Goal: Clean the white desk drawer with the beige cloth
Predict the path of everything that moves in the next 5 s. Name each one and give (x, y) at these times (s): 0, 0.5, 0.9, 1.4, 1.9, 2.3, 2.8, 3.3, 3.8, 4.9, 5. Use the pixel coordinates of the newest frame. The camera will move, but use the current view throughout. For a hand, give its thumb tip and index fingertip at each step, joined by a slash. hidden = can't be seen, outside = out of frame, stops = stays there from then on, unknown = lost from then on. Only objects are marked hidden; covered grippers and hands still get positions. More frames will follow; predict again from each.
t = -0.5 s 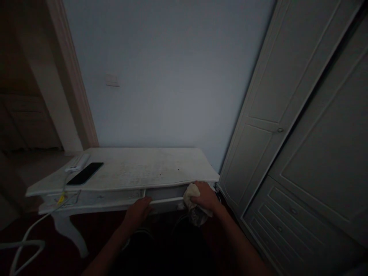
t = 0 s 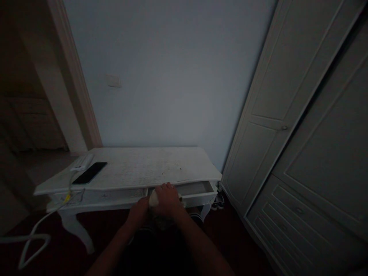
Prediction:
beige patterned cloth: (158, 205) (202, 201) (166, 207) (188, 203) (185, 204) (165, 207) (198, 203) (163, 208) (198, 203) (198, 202) (194, 203)
right hand: (153, 209)/(157, 191) (200, 196)/(198, 185) (161, 206)/(166, 191) (186, 202)/(187, 188) (179, 199)/(183, 190) (163, 206)/(166, 192) (194, 195)/(197, 188) (156, 207)/(161, 192) (194, 194)/(196, 186) (194, 196)/(196, 187) (189, 197)/(191, 188)

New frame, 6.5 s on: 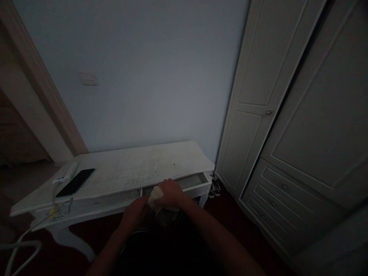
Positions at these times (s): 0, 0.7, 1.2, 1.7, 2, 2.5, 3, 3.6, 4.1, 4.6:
beige patterned cloth: (161, 205) (187, 198) (168, 203) (165, 204) (164, 205) (191, 197) (152, 202) (156, 213) (187, 198) (189, 199)
left hand: (147, 204)/(151, 200) (149, 204)/(151, 200) (148, 204)/(152, 198) (148, 205)/(152, 199) (148, 204)/(152, 195) (149, 204)/(152, 193) (147, 205)/(153, 196) (147, 204)/(150, 202) (147, 203)/(150, 199) (147, 203)/(150, 199)
right hand: (154, 205)/(159, 190) (178, 192)/(182, 183) (163, 204)/(165, 187) unknown

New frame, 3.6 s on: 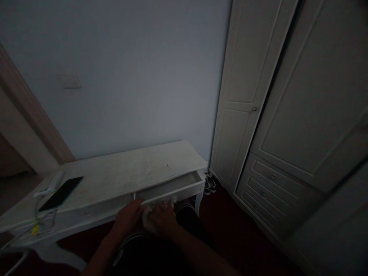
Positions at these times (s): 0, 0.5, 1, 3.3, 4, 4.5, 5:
beige patterned cloth: (151, 217) (182, 198) (184, 200) hidden hidden hidden hidden
left hand: (141, 209)/(144, 207) (141, 208)/(144, 203) (141, 208)/(144, 203) (143, 208)/(145, 203) (145, 208)/(145, 204) (142, 224)/(143, 221) (142, 227)/(144, 225)
right hand: (150, 228)/(149, 216) (184, 193)/(190, 184) (186, 196)/(193, 189) unknown

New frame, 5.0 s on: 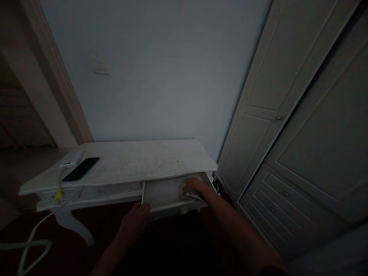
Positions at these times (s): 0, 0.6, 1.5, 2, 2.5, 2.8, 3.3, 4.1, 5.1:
beige patterned cloth: hidden (168, 202) (180, 184) (201, 196) (156, 217) (163, 201) (199, 210) (167, 210) (198, 203)
white desk drawer: (178, 194) (179, 196) (179, 206) stops
left hand: (148, 216)/(150, 214) (147, 221)/(152, 213) (178, 188)/(178, 179) (202, 205)/(203, 190) (154, 216)/(164, 201) (163, 190)/(166, 181) (197, 222)/(204, 210) (160, 227)/(171, 197) (200, 208)/(202, 193)

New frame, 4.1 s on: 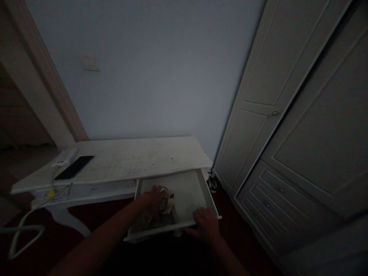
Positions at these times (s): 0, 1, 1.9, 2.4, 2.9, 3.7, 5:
beige patterned cloth: (162, 205) (193, 198) (169, 193) (194, 187) (186, 209) (175, 195) (178, 194)
left hand: (154, 222)/(167, 193) (194, 203)/(197, 189) (165, 188)/(166, 177) (191, 183)/(193, 172) (181, 215)/(191, 201) (170, 191)/(175, 178) (172, 190)/(174, 177)

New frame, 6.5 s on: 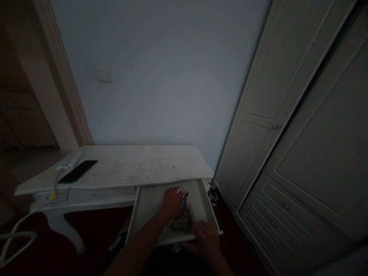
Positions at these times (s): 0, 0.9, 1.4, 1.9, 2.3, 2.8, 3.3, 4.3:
beige patterned cloth: (182, 213) (165, 201) (190, 195) (199, 205) (190, 223) (146, 225) (163, 203) hidden
left hand: (180, 209)/(182, 195) (159, 196)/(159, 185) (187, 190)/(185, 182) (200, 206)/(199, 198) (188, 232)/(190, 224) (153, 215)/(156, 215) (165, 188)/(169, 184) unknown

